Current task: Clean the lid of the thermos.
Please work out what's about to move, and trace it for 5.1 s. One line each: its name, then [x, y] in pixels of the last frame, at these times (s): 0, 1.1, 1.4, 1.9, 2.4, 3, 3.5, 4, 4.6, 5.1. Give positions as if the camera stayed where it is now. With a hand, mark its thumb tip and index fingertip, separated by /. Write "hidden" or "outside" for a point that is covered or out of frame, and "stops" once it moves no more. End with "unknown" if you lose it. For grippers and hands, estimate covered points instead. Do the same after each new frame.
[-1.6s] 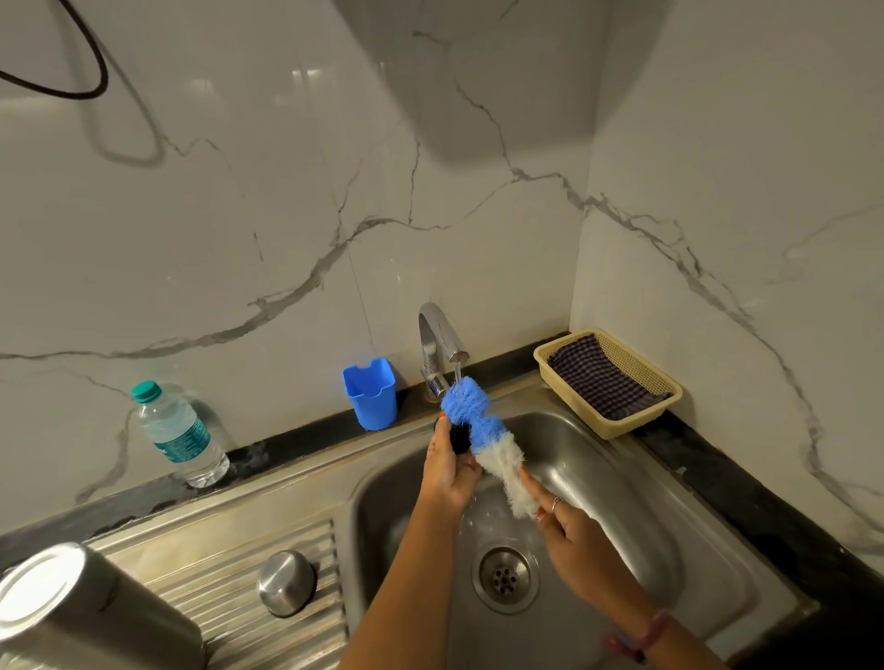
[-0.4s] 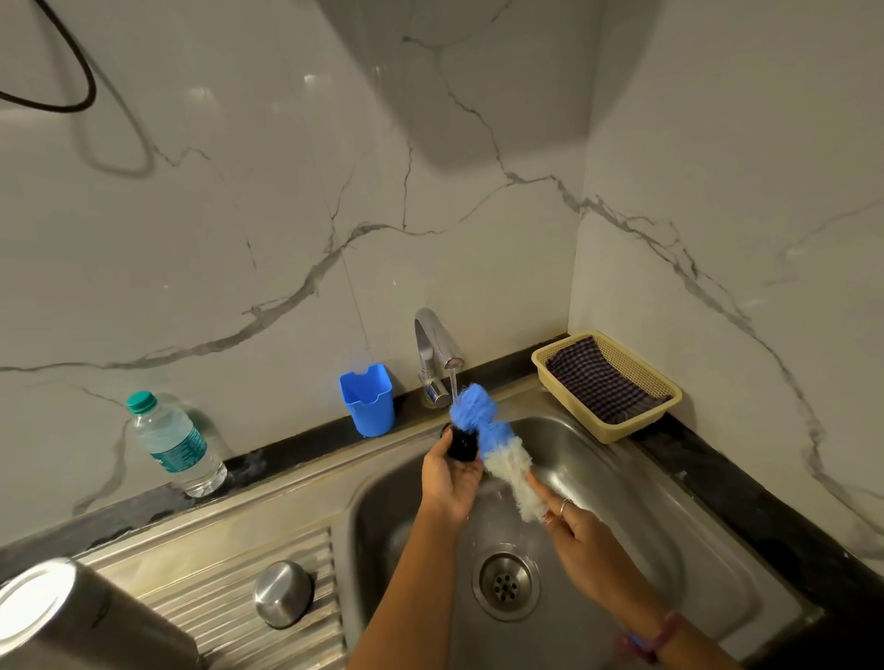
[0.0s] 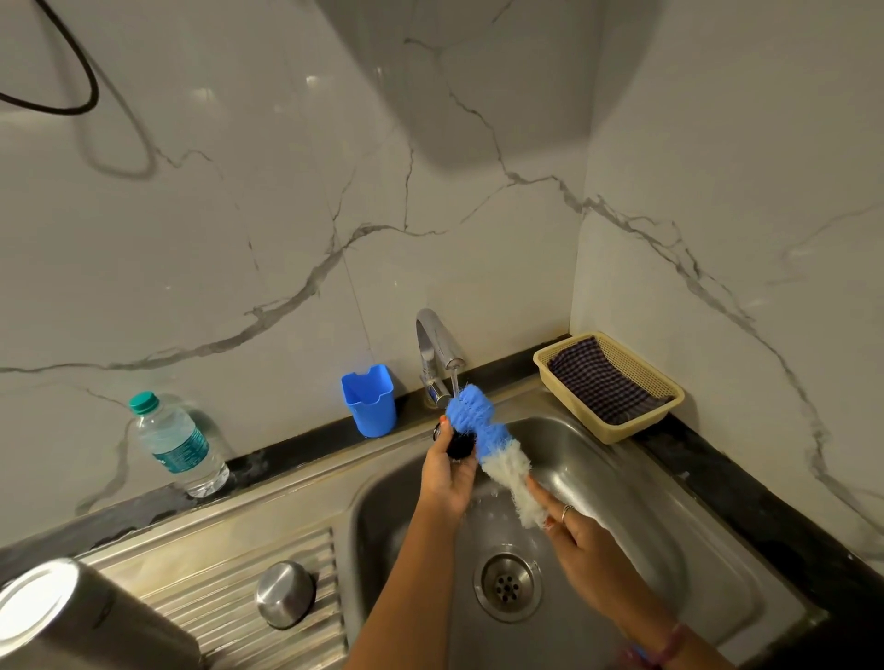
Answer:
blue and white bottle brush: [512, 474] [530, 469] [521, 472] [521, 471] [524, 459] [518, 465] [534, 459] [521, 464] [531, 453] [525, 455]
left hand: [453, 425]/[464, 423] [444, 431]/[461, 432] [452, 441]/[467, 438] [444, 437]/[461, 442] [472, 431]/[467, 434] [455, 439]/[451, 439] [459, 435]/[460, 436] [450, 435]/[457, 436] [460, 424]/[467, 429] [456, 422]/[469, 432]
right hand: [546, 518]/[524, 473] [560, 511]/[541, 467] [552, 516]/[530, 473] [551, 516]/[530, 472] [565, 503]/[549, 449] [558, 505]/[530, 451] [567, 498]/[546, 444] [566, 505]/[534, 453] [567, 486]/[544, 445] [561, 492]/[536, 452]

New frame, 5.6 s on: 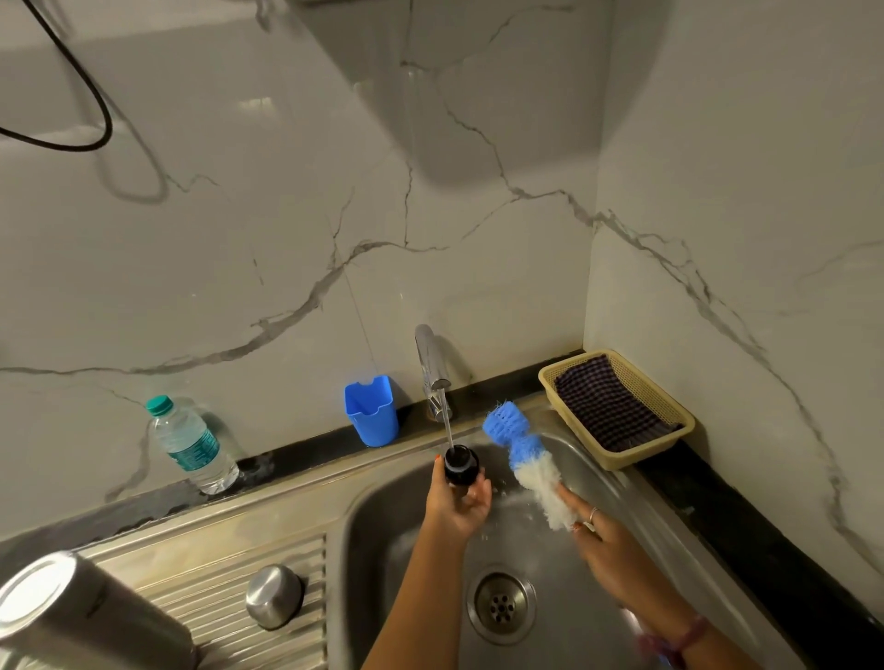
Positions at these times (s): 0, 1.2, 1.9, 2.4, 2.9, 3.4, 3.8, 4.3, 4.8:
blue and white bottle brush: [541, 481] [546, 513] [528, 551] [481, 566] [466, 569] [464, 569] [472, 573] [508, 585] [543, 541]
black thermos stopper: [461, 464] [450, 471] [435, 541] [334, 619] outside outside stops
steel thermos lid: [274, 595] [274, 595] [274, 595] [274, 595] [274, 595] [274, 595] [271, 587] [301, 557] [410, 507]
left hand: [447, 453]/[475, 471] [470, 481]/[433, 456] [458, 556]/[427, 515] [365, 625]/[325, 624] outside outside [292, 579]/[235, 576] [318, 557]/[276, 549] [401, 485]/[411, 503]
right hand: [573, 522]/[553, 479] [585, 556]/[559, 517] [572, 593]/[542, 550] [524, 604]/[494, 562] [506, 609]/[479, 566] [504, 606]/[477, 564] [516, 610]/[488, 572] [550, 615]/[517, 581] [583, 572]/[574, 534]

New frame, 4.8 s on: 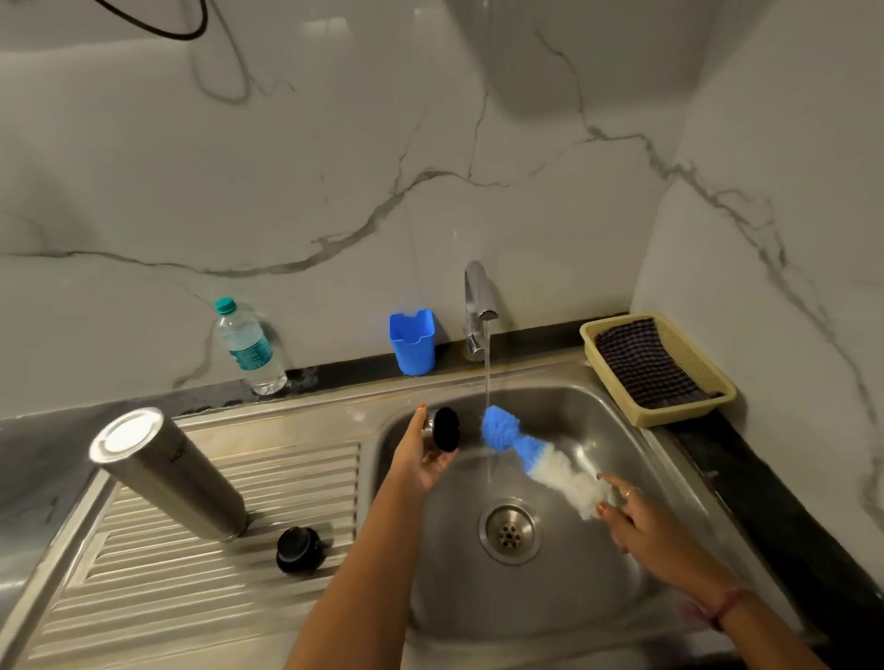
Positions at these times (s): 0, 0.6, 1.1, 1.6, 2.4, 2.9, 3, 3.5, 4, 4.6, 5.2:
blue and white bottle brush: [564, 475] [557, 433] [542, 423] [544, 430] [557, 435] [549, 443] [547, 441] [548, 423] [555, 431] [581, 453] [546, 437]
steel thermos lid: [441, 430] [496, 417] [484, 422] [485, 417] [479, 416] [483, 419] [482, 417] [492, 428] [490, 425] [470, 424] [494, 437]
left hand: [435, 407]/[442, 425] [497, 391]/[504, 410] [483, 399]/[497, 417] [483, 399]/[493, 411] [480, 398]/[489, 413] [481, 401]/[488, 416] [480, 399]/[490, 412] [498, 406]/[501, 420] [492, 407]/[497, 424] [467, 407]/[472, 421] [492, 411]/[503, 424]
right hand: [598, 506]/[594, 474] [613, 458]/[589, 428] [596, 446]/[568, 415] [576, 436]/[573, 446] [589, 443]/[586, 457] [583, 454]/[576, 461] [582, 455]/[581, 460] [605, 457]/[566, 423] [624, 476]/[579, 437] [612, 477]/[598, 475] [588, 479]/[575, 428]

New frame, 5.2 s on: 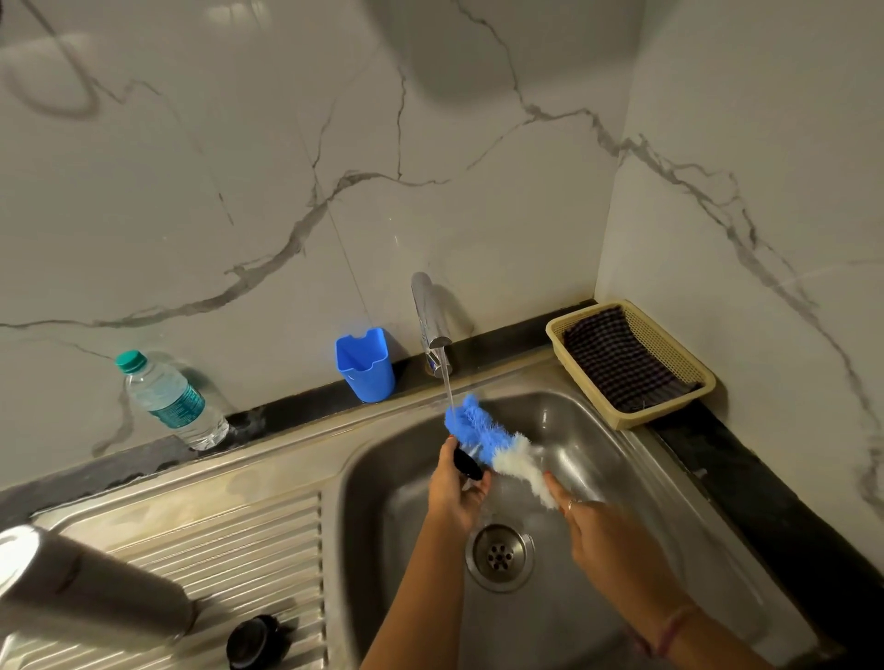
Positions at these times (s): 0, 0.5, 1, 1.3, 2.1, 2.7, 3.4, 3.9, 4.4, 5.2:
steel thermos lid: [468, 461] [458, 448] [457, 449] [458, 448] [452, 443] [454, 448] [451, 441] [451, 437] [449, 436] [459, 429]
left hand: [463, 436]/[476, 446] [447, 436]/[459, 443] [447, 448]/[461, 447] [441, 449]/[454, 446] [441, 448]/[453, 439] [443, 447]/[454, 439] [440, 434]/[455, 428] [435, 417]/[449, 423] [433, 413]/[454, 418] [449, 412]/[460, 417]
right hand: [574, 507]/[554, 453] [596, 548]/[565, 476] [563, 491]/[551, 457] [565, 479]/[560, 442] [560, 473]/[554, 443] [553, 481]/[549, 450] [552, 496]/[551, 466] [554, 498]/[556, 470] [541, 496]/[542, 465] [554, 494]/[557, 467]

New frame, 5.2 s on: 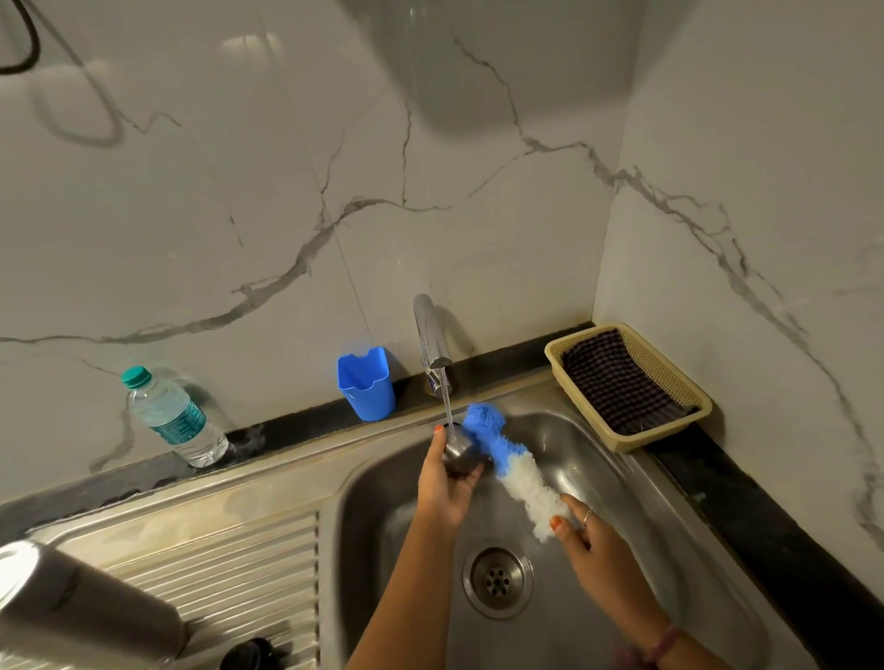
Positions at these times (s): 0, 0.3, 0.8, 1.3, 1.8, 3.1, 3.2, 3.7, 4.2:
right hand: [553, 517]/[556, 489] [556, 520]/[560, 492] [552, 529]/[549, 496] [557, 509]/[560, 479] [547, 511]/[544, 478] [559, 517]/[561, 487] [552, 520]/[557, 487] [552, 530]/[557, 498] [568, 536]/[565, 501]

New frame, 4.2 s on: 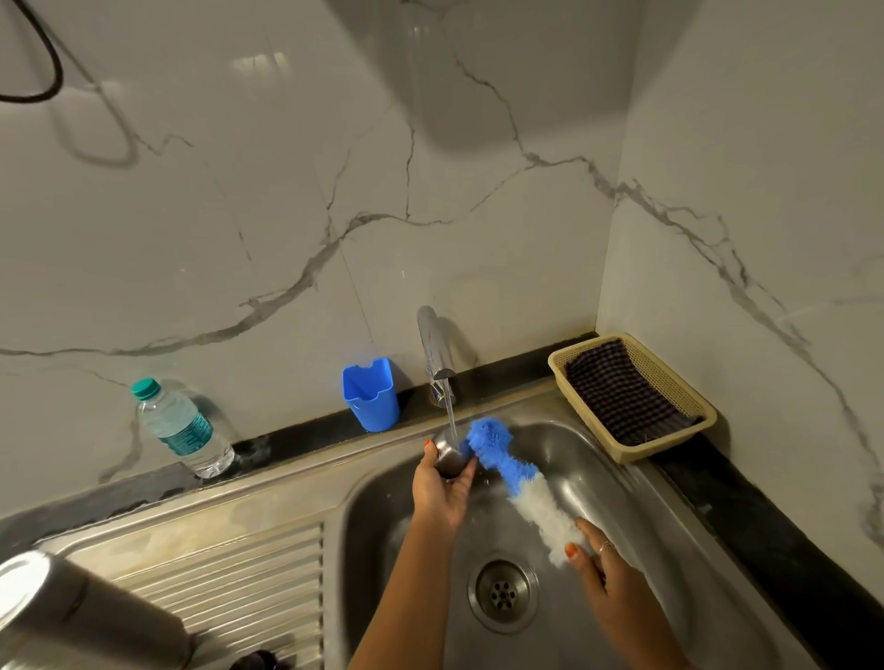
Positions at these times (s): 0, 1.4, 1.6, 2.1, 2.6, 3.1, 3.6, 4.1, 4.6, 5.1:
blue and white bottle brush: [541, 511] [519, 485] [516, 483] [527, 486] [528, 497] [525, 506] [534, 487] [545, 495] [587, 525] [585, 526]
left hand: [441, 446]/[449, 449] [452, 445]/[463, 449] [446, 451]/[466, 450] [444, 440]/[473, 445] [448, 436]/[466, 441] [441, 447]/[461, 444] [448, 440]/[466, 445] [448, 438]/[465, 444] [457, 448]/[470, 439] [446, 434]/[458, 434]
right hand: [572, 548]/[569, 513] [549, 516]/[547, 485] [545, 515]/[544, 483] [554, 521]/[557, 492] [554, 537]/[556, 503] [553, 547]/[553, 511] [561, 525]/[561, 491] [573, 531]/[573, 495] [618, 566]/[620, 541] [613, 562]/[619, 541]

